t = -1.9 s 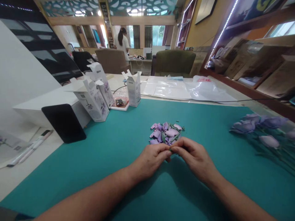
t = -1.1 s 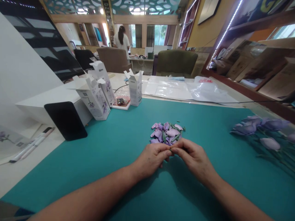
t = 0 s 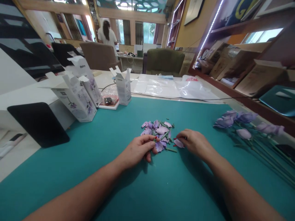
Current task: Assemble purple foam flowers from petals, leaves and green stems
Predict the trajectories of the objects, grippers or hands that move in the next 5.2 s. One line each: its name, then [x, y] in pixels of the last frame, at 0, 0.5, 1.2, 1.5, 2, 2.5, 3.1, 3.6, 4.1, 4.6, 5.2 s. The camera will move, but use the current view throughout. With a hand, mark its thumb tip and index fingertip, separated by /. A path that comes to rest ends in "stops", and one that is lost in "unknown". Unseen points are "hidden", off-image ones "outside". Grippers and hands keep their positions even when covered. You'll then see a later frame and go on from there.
green flower stem: [154, 141] [155, 141] [157, 146] [158, 146] [157, 146] [157, 145] [157, 146] [157, 147] [157, 146] [160, 145] [153, 146]
short green stem segment: [171, 150] [169, 150] [164, 141] [162, 143] [162, 144] [161, 144] [160, 145] [160, 145] [159, 146] [166, 140] [158, 137]
left hand: [155, 142]/[158, 142] [156, 143]/[159, 143] [158, 148]/[161, 149] [158, 149]/[161, 150] [158, 148]/[161, 151] [156, 147]/[160, 148] [156, 148]/[160, 149] [157, 149]/[160, 150] [156, 149]/[160, 149] [159, 149]/[157, 156] [160, 143]/[159, 144]
right hand: [180, 138]/[176, 141] [176, 150]/[173, 152] [169, 138]/[168, 139] [168, 138]/[168, 141] [167, 140]/[167, 142] [165, 140]/[168, 143] [164, 141]/[167, 144] [164, 140]/[164, 144] [163, 142]/[166, 152] [174, 136]/[174, 144] [188, 145]/[184, 147]

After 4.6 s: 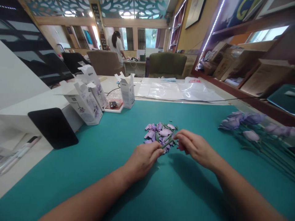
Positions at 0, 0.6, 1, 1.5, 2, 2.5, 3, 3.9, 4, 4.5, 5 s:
green flower stem: [163, 147] [157, 147] [155, 146] [161, 147] [163, 147] [163, 148] [162, 149] [156, 144] [156, 144] [156, 143] [153, 142]
short green stem segment: [168, 142] [160, 139] [159, 141] [163, 144] hidden hidden hidden hidden hidden hidden hidden
short green stem segment: hidden hidden hidden hidden hidden hidden hidden hidden hidden [172, 135] [162, 148]
left hand: [163, 151]/[161, 158] [163, 145]/[162, 145] [158, 149]/[161, 148] [162, 150]/[163, 155] [163, 150]/[164, 157] [163, 151]/[162, 160] [163, 150]/[164, 159] [159, 145]/[162, 143] [159, 145]/[162, 143] [158, 145]/[161, 145] [159, 145]/[158, 148]
right hand: [177, 138]/[177, 146] [192, 147]/[187, 149] [193, 147]/[192, 150] [170, 145]/[169, 145] [166, 145]/[167, 147] [166, 148]/[164, 150] [165, 149]/[163, 151] [171, 138]/[165, 138] [169, 139]/[164, 139] [171, 135]/[172, 131] [161, 149]/[160, 148]

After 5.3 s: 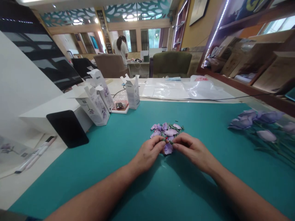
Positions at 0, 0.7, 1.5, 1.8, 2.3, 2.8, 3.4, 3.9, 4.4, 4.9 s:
green flower stem: [163, 140] [166, 144] [168, 145] [168, 148] [168, 147] [167, 145] [164, 148] [167, 145] [169, 147] [171, 149]
short green stem segment: [171, 143] [177, 140] [175, 141] [173, 145] [173, 144] [171, 141] [168, 141] [168, 143] hidden hidden
left hand: [166, 143]/[168, 147] [167, 145]/[169, 150] [167, 147]/[169, 154] [168, 149]/[170, 157] [168, 149]/[171, 156] [167, 146]/[170, 153] [168, 148]/[171, 147] [167, 147]/[170, 149] [170, 148]/[172, 154] [170, 150]/[174, 155]
right hand: [173, 145]/[172, 147] [179, 136]/[177, 134] [179, 137]/[179, 138] [179, 142]/[180, 143] [177, 140]/[177, 141] [184, 139]/[183, 142] [189, 147]/[186, 151] [187, 147]/[186, 150] [176, 144]/[175, 145] [174, 145]/[174, 146]

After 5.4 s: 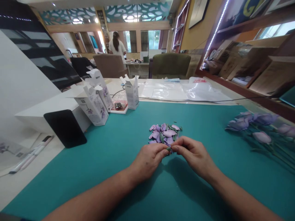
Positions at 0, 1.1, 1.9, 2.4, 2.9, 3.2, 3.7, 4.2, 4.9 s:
green flower stem: [169, 150] [168, 150] [166, 149] [167, 149] [167, 150] [168, 148] [168, 150] [155, 165] [153, 162]
left hand: [168, 150]/[172, 154] [168, 152]/[170, 155] [166, 151]/[168, 154] [166, 151]/[167, 154] [167, 153]/[168, 157] [167, 150]/[168, 160] [169, 152]/[172, 160] [166, 151]/[170, 147] [161, 149]/[164, 137]
right hand: [172, 147]/[171, 150] [173, 148]/[172, 152] [170, 147]/[171, 154] [169, 148]/[172, 153] [170, 149]/[174, 156] [172, 141]/[172, 149] [170, 146]/[173, 151] [183, 133]/[180, 132] [184, 133]/[180, 134]

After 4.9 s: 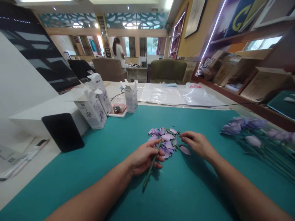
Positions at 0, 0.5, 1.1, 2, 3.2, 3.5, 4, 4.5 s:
green flower stem: [152, 166] [149, 162] [148, 160] [157, 143] [156, 143] [156, 142] [157, 143] [158, 144]
short green stem segment: hidden hidden [166, 127] [163, 136] [160, 139] stops
left hand: [160, 152]/[163, 141] [159, 151]/[162, 141] [159, 147]/[162, 142] [159, 144]/[163, 146] [157, 143]/[157, 152] [156, 143]/[157, 152] [157, 144]/[157, 152] [160, 145]/[160, 153]
right hand: [181, 137]/[178, 138] [166, 132]/[165, 134] [168, 128]/[167, 130] [163, 130]/[164, 137] [161, 135]/[163, 142] [160, 136]/[162, 142] [160, 137]/[164, 145] [163, 133]/[166, 142]

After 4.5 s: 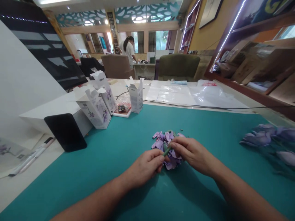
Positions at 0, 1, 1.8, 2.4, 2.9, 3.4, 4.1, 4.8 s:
green flower stem: [164, 155] [152, 177] [155, 179] [152, 178] [152, 179] [152, 180] [163, 165] [166, 162]
short green stem segment: [168, 150] [166, 150] [165, 150] [166, 149] [164, 149] [165, 149] [169, 154] [171, 156]
small green stem connector: hidden [183, 150] [186, 146] [191, 142] [191, 150] [189, 152] [177, 146] [174, 151]
left hand: [166, 156]/[166, 165] [165, 157]/[169, 156] [166, 162]/[168, 156] [166, 160]/[170, 153] [161, 148]/[170, 152] [162, 149]/[171, 153] [170, 159]/[173, 165] [171, 160]/[173, 170]
right hand: [170, 142]/[173, 153] [186, 147]/[184, 145] [189, 152]/[186, 143] [190, 146]/[190, 141] [195, 149]/[192, 150] [195, 153]/[192, 157] [178, 146]/[179, 148] [174, 148]/[178, 153]

